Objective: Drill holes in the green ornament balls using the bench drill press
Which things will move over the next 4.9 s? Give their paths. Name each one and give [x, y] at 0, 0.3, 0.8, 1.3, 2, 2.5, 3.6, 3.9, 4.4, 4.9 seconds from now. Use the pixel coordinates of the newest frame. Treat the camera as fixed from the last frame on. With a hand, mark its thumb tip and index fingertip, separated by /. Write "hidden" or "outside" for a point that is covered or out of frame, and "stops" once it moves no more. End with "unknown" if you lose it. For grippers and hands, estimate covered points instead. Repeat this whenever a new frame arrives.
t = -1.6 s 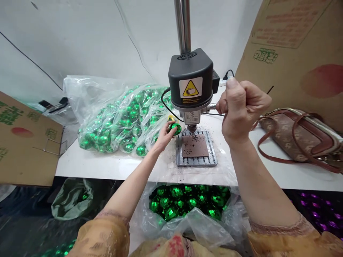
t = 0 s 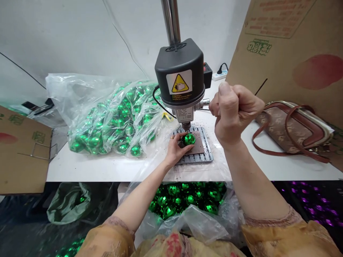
green ornament ball: hidden hidden hidden hidden hidden hidden [175, 136] [178, 137] [184, 138] [189, 139]
left hand: [193, 144]/[186, 133] [193, 145]/[186, 134] [193, 145]/[186, 134] [193, 145]/[186, 134] [198, 211]/[206, 202] [155, 138]/[158, 136] [172, 129]/[175, 128] [179, 134]/[176, 130] [188, 139]/[184, 131] [194, 143]/[188, 132]
right hand: [222, 85]/[225, 113] [223, 97]/[229, 119] [218, 113]/[227, 131] [216, 120]/[226, 135] [221, 57]/[226, 90] [220, 60]/[223, 96] [224, 61]/[224, 95] [226, 61]/[225, 96] [224, 62]/[226, 99] [228, 62]/[224, 98]

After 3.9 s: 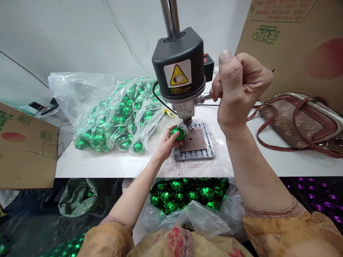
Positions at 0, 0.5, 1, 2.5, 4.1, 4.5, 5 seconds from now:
green ornament ball: [179, 133] [186, 134] [190, 135] [188, 137] hidden hidden hidden
green ornament ball: hidden hidden hidden hidden hidden [174, 129] [185, 133]
left hand: [180, 130]/[178, 127] [189, 135]/[185, 127] [196, 139]/[189, 128] [194, 139]/[186, 132] unknown
right hand: [227, 48]/[227, 88] [225, 50]/[228, 91] [229, 49]/[226, 90] [222, 59]/[227, 95] [223, 66]/[223, 102] [224, 68]/[226, 102] [225, 68]/[223, 103]

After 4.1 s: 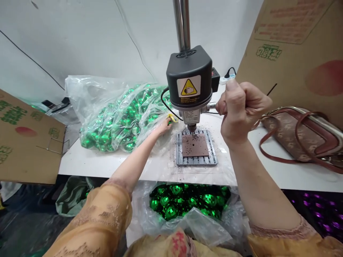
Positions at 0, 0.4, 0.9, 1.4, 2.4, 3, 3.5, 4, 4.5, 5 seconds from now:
green ornament ball: hidden [178, 133] [188, 138] [193, 141] [194, 141] [195, 142] [191, 158] hidden hidden hidden
green ornament ball: hidden [171, 126] [171, 126] [171, 126] [171, 126] [171, 126] [171, 126] [171, 126] [173, 124] [188, 136]
right hand: [229, 81]/[228, 111] [230, 83]/[231, 112] [231, 83]/[228, 113] [234, 85]/[228, 115] [229, 108]/[234, 128] [222, 119]/[232, 136] [227, 58]/[232, 89] [229, 62]/[232, 92] [230, 66]/[232, 96] [234, 64]/[233, 97]

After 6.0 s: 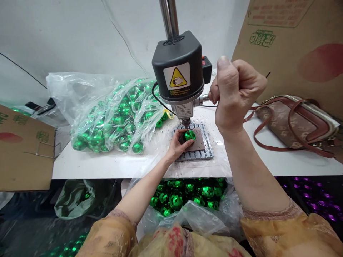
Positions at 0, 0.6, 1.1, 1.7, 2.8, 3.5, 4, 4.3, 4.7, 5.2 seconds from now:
green ornament ball: hidden hidden hidden hidden [162, 117] [182, 137] [186, 136] [189, 137] stops
left hand: [194, 139]/[187, 132] [194, 140]/[188, 131] [194, 139]/[187, 132] [195, 138]/[187, 132] [165, 126]/[166, 118] [186, 141]/[182, 130] [190, 141]/[186, 129] [195, 141]/[188, 130] stops
right hand: [222, 57]/[224, 96] [221, 95]/[229, 117] [218, 106]/[226, 124] [219, 74]/[223, 105] [221, 61]/[223, 97] [224, 62]/[222, 98] [224, 63]/[223, 98] [224, 62]/[223, 98] [222, 83]/[227, 112] [220, 102]/[228, 122]

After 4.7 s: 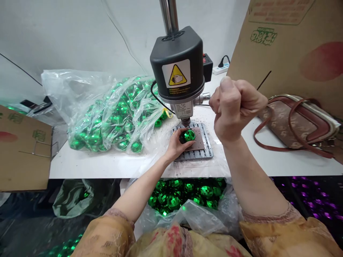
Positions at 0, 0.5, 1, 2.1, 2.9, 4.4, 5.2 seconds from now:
green ornament ball: hidden hidden hidden hidden [175, 132] [188, 136] [188, 137]
left hand: [194, 141]/[188, 129] [194, 141]/[188, 130] [194, 141]/[187, 130] [161, 141]/[168, 139] [174, 129]/[174, 124] [194, 142]/[188, 129] [194, 141]/[188, 130]
right hand: [224, 81]/[228, 111] [222, 101]/[229, 122] [219, 109]/[227, 127] [224, 53]/[226, 89] [224, 54]/[223, 94] [219, 92]/[228, 117] [219, 91]/[228, 117]

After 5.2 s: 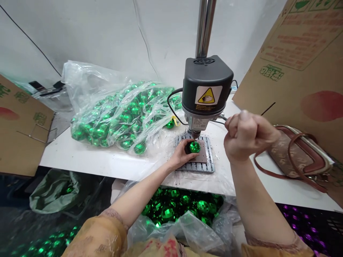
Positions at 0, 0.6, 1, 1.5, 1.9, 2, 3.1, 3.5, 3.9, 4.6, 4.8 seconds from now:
green ornament ball: [170, 124] [170, 124] [168, 125] [180, 138] [189, 143] [191, 144] [196, 148] [195, 148] [195, 148] hidden hidden
left hand: [199, 154]/[194, 141] [172, 211]/[171, 201] [172, 132]/[176, 127] [181, 134]/[176, 132] [190, 145]/[186, 136] [192, 146]/[188, 136] [198, 154]/[193, 141] [198, 154]/[193, 141] [198, 154]/[193, 142] [176, 211]/[180, 196] [176, 217]/[184, 203]
right hand: [241, 115]/[243, 138] [252, 89]/[248, 117] [250, 91]/[243, 119] [253, 91]/[244, 121] [252, 92]/[245, 121] [251, 91]/[245, 120] [243, 117]/[244, 138] [241, 127]/[243, 144] [232, 134]/[240, 150] [251, 87]/[249, 116] [252, 90]/[246, 119]

